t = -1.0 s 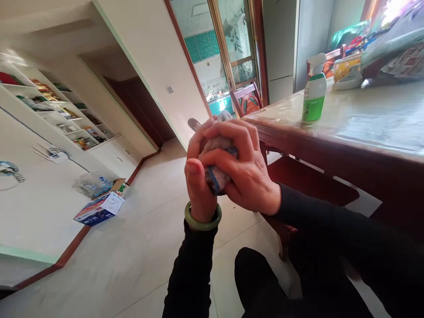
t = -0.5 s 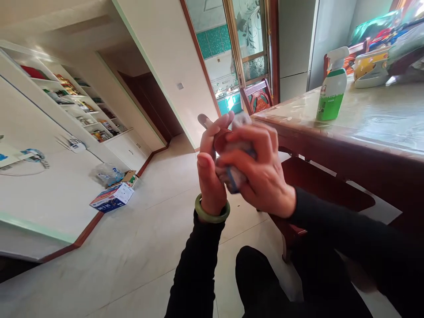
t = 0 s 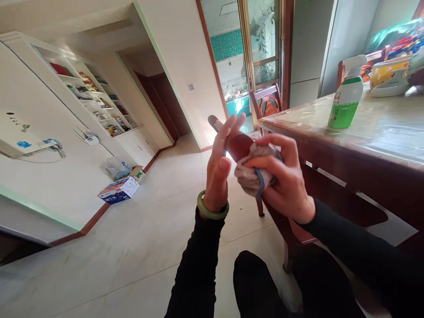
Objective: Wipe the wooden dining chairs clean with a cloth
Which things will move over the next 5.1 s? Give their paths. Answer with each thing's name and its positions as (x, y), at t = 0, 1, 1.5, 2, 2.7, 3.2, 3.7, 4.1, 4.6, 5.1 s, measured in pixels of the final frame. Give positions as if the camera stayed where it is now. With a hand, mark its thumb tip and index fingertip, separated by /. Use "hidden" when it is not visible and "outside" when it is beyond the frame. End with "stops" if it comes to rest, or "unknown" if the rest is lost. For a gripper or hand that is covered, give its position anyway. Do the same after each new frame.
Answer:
grey-white cleaning cloth: (255, 171) (239, 147) (231, 141) (228, 143) (271, 183) (287, 197) (266, 189) (268, 199) (262, 201) (264, 200)
right hand: (253, 176)/(242, 166) (233, 149)/(231, 139) (233, 147)/(227, 138) (234, 149)/(222, 135) (268, 195)/(270, 189) (284, 196)/(278, 187) (268, 189)/(259, 183) (274, 205)/(264, 200) (268, 202)/(260, 204) (267, 202)/(260, 206)

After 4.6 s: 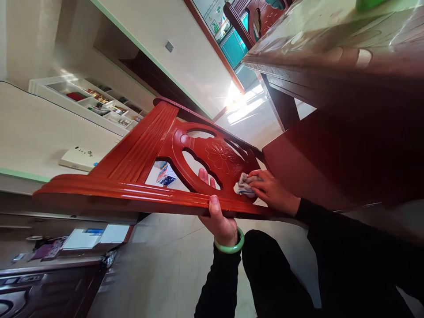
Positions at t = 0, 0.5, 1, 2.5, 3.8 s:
grey-white cleaning cloth: (247, 185) (241, 189) (255, 151) (249, 148) (261, 156)
right hand: (252, 186)/(247, 188) (243, 193)/(238, 196) (257, 151)/(255, 152) (246, 151)/(244, 149) (248, 149)/(247, 147)

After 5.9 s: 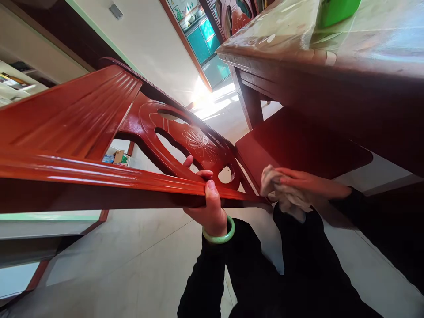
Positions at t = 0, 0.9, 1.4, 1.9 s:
grey-white cleaning cloth: (282, 190) (234, 148) (239, 156) (250, 175)
left hand: (208, 180)/(196, 169) (209, 182)/(191, 170) (210, 182)/(191, 171) (211, 181)/(188, 174)
right hand: (279, 178)/(267, 174) (226, 159)/(226, 152) (236, 164)/(237, 162) (250, 178)/(250, 177)

